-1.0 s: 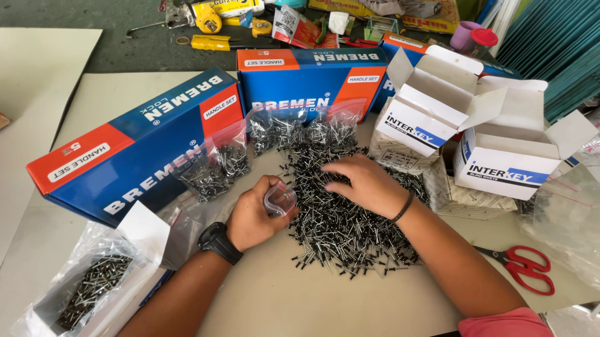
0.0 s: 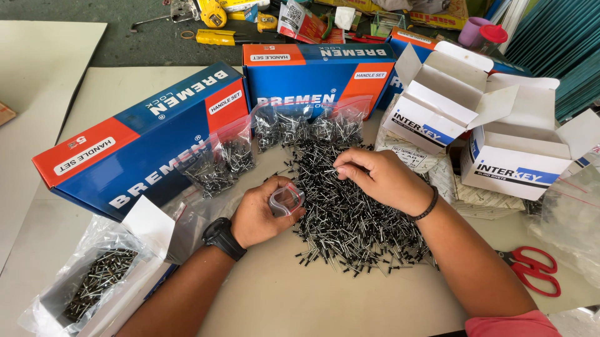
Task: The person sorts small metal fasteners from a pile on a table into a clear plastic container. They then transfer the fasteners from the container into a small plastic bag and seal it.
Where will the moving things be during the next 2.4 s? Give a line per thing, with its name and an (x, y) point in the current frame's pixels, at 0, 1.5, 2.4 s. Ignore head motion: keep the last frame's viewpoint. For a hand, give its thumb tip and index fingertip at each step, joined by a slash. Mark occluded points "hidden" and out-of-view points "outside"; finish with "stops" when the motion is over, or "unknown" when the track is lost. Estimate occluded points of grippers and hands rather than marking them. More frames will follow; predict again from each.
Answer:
right hand: (342, 169)/(336, 169) (348, 172)/(345, 174) (332, 193)/(333, 192)

